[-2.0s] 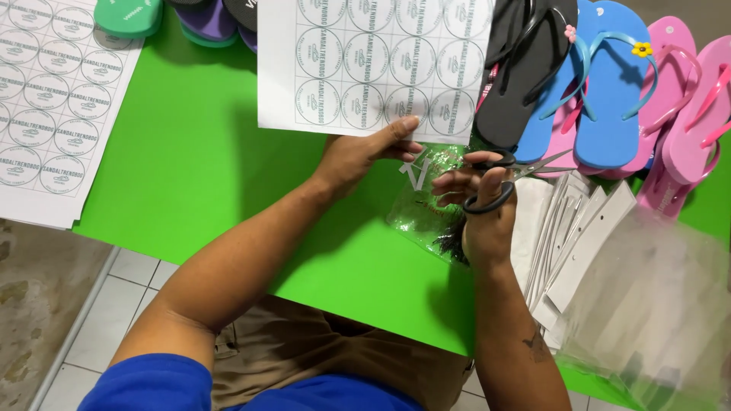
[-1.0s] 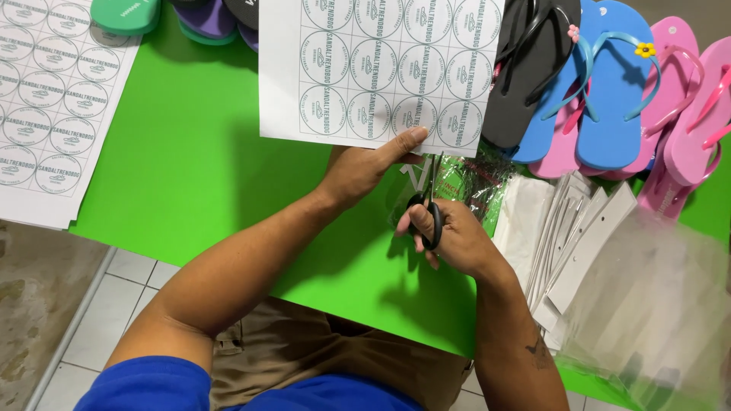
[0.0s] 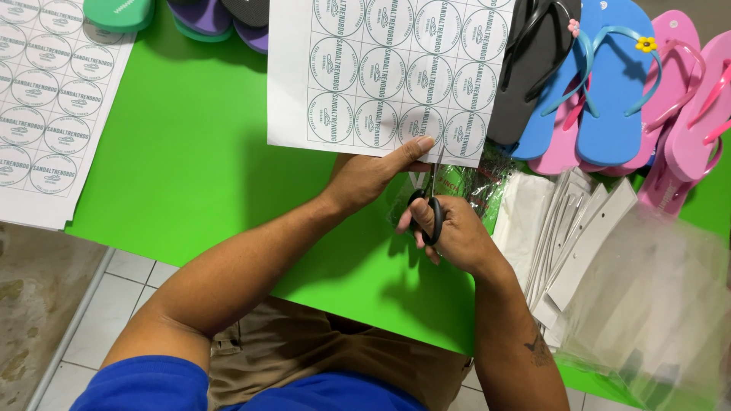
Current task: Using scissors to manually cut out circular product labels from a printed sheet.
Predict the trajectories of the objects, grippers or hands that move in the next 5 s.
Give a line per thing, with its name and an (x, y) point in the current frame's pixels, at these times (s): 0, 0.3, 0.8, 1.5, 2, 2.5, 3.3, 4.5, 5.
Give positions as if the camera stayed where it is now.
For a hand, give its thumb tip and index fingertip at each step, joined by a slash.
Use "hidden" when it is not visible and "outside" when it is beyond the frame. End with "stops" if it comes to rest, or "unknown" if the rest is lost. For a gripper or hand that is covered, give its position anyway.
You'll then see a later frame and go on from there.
printed sheet of circular labels: (385, 78) (384, 77) (384, 77) (355, 56) (372, 66) (370, 62) (380, 72) (383, 80) (380, 79)
left hand: (424, 147)/(426, 142) (431, 146)/(431, 139) (428, 146)/(427, 132) (408, 117)/(407, 111) (416, 137)/(414, 127) (415, 132)/(415, 123) (426, 143)/(427, 137) (430, 145)/(425, 135) (431, 142)/(425, 127)

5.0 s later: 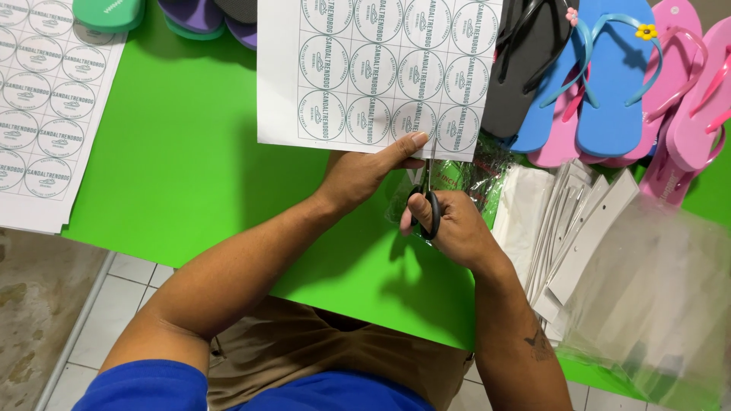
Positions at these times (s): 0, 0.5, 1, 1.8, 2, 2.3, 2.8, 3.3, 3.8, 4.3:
left hand: (427, 137)/(422, 123) (423, 139)/(421, 129) (423, 136)/(422, 132) (420, 134)/(417, 129) (419, 133)/(418, 129) (414, 131)/(409, 128) (411, 132)/(407, 134) (428, 141)/(422, 139) stops

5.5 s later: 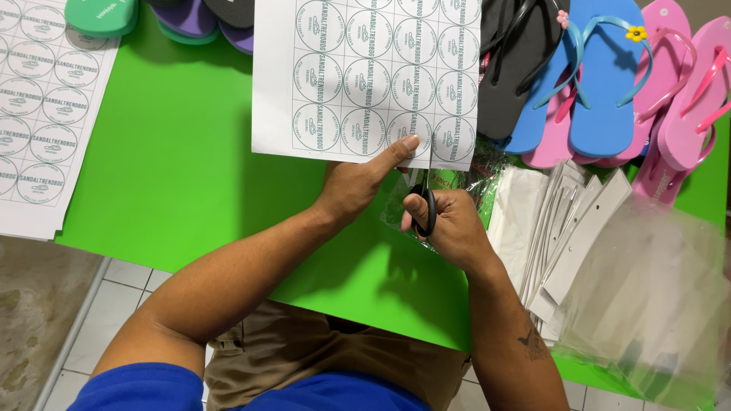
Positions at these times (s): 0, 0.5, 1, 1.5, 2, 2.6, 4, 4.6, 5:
left hand: (415, 141)/(410, 142) (415, 140)/(407, 129) (414, 160)/(410, 137) (421, 152)/(417, 132) (417, 150)/(416, 134) (418, 150)/(413, 134) (420, 160)/(416, 148) (420, 153)/(417, 141) (423, 152)/(421, 139)
right hand: (401, 193)/(401, 227) (401, 193)/(403, 227) (412, 188)/(404, 223) stops

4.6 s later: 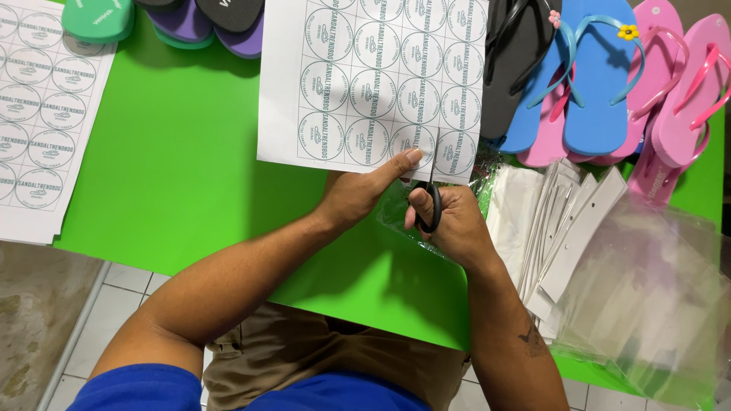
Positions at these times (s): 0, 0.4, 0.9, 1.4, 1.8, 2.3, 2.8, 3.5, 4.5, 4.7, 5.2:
printed sheet of circular labels: (371, 88) (372, 88) (335, 64) (385, 88) (394, 91) (396, 93) (395, 94) (429, 79) stops
black-handled scissors: (432, 179) (432, 179) (423, 193) (440, 185) (447, 180) (448, 181) (449, 180) (457, 185) (458, 177) stops
left hand: (417, 153)/(414, 141) (419, 152)/(418, 139) (394, 128)/(398, 124) (425, 169)/(417, 153) (434, 177)/(433, 198) (428, 182)/(417, 210) (429, 174)/(420, 204) (453, 190)/(435, 188) (409, 146)/(407, 118) stops
right hand: (410, 184)/(405, 222) (410, 185)/(405, 222) (406, 207)/(403, 234) (428, 191)/(410, 222) (435, 183)/(420, 221) (426, 181)/(418, 225) (437, 178)/(421, 219) (419, 182)/(429, 204) (443, 175)/(422, 211) stops

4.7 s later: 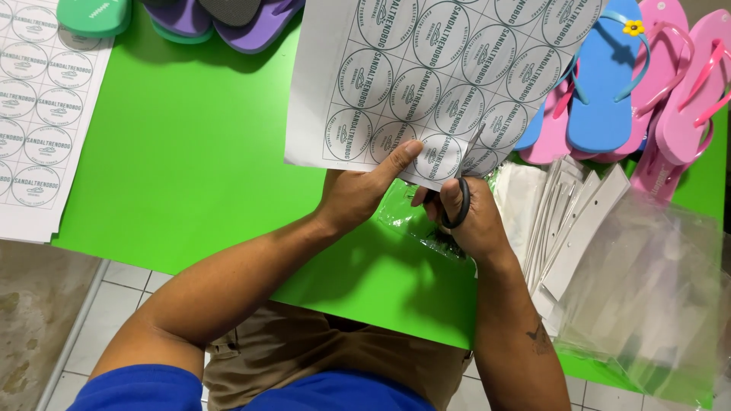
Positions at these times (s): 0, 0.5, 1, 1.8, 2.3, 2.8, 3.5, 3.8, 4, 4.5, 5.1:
left hand: (410, 140)/(410, 113) (412, 142)/(407, 109) (410, 139)/(407, 111) (406, 137)/(406, 106) (411, 140)/(408, 112) (408, 141)/(403, 111) (418, 151)/(416, 121) (419, 154)/(413, 120) (423, 156)/(410, 117) (418, 150)/(413, 114) (428, 159)/(419, 121)

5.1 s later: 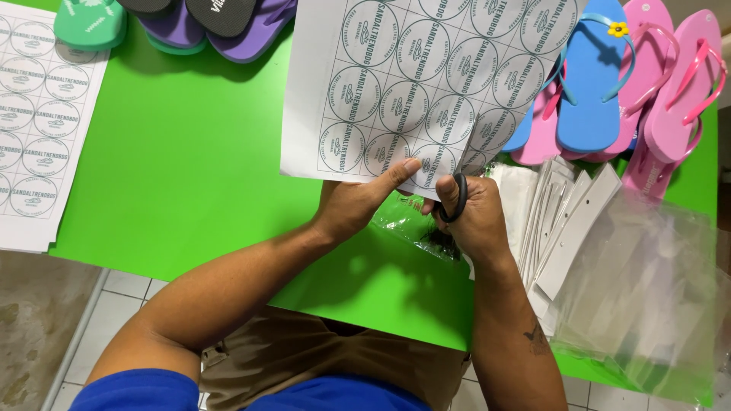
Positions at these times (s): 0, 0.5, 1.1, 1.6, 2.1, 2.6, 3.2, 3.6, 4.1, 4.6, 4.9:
printed sheet of circular labels: (421, 86) (420, 86) (429, 92) (426, 92) (422, 92) (421, 92) (422, 91) (426, 89) (438, 90) (414, 98) (411, 105)
left hand: (417, 162)/(407, 125) (418, 159)/(404, 118) (424, 164)/(422, 137) (424, 165)/(416, 133) (422, 167)/(416, 138) (427, 164)/(417, 136) (425, 165)/(417, 135) (415, 166)/(406, 130) (220, 29)/(326, 25) (354, 122)/(350, 93) (352, 126)/(355, 97)
right hand: (440, 173)/(427, 211) (440, 174)/(431, 211) (455, 169)/(448, 213) (453, 168)/(447, 214) (452, 168)/(448, 216) (450, 169)/(446, 216) (451, 168)/(446, 214) (449, 167)/(448, 215) (443, 171)/(468, 211) (429, 181)/(454, 216) (432, 182)/(458, 215)

